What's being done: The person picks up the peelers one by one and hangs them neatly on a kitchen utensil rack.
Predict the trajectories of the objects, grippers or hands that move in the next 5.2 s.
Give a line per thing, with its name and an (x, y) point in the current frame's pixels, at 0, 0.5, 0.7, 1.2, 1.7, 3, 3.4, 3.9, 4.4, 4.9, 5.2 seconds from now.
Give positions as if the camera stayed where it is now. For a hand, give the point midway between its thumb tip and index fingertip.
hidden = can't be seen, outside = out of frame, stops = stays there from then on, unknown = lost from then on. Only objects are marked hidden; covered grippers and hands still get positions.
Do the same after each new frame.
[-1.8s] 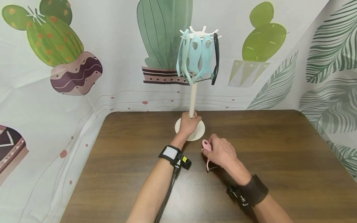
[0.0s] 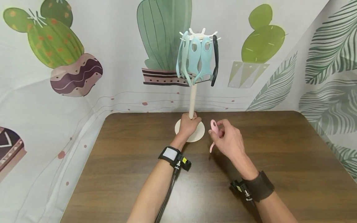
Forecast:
pink peeler: (215, 134) (215, 129) (216, 127) (216, 123) (219, 120) (225, 108) (225, 103) (226, 98) (227, 96) (230, 91) (231, 88)
right hand: (211, 128) (212, 123) (212, 121) (212, 116) (214, 113) (221, 101) (222, 97) (223, 92) (224, 89) (227, 85) (227, 82)

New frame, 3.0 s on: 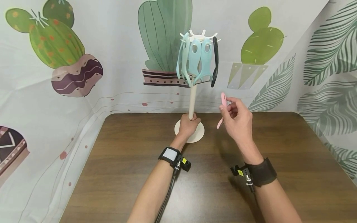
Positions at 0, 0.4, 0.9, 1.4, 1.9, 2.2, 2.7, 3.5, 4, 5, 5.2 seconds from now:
pink peeler: (224, 109) (225, 104) (226, 99) (227, 97) (229, 92) (230, 89) (231, 85) (232, 80) (231, 75) (233, 64) (233, 62)
right hand: (221, 102) (222, 98) (223, 92) (224, 90) (226, 86) (227, 83) (228, 79) (229, 73) (228, 68) (229, 55) (229, 53)

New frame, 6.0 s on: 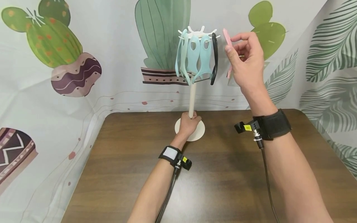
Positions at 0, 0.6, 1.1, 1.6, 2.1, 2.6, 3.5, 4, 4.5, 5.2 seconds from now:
pink peeler: (229, 51) (225, 49) (223, 48) (220, 48) (220, 50) (218, 54) stops
right hand: (226, 43) (221, 42) (218, 41) (217, 42) (216, 43) (217, 46) (222, 68) (219, 92) (219, 109) (223, 117)

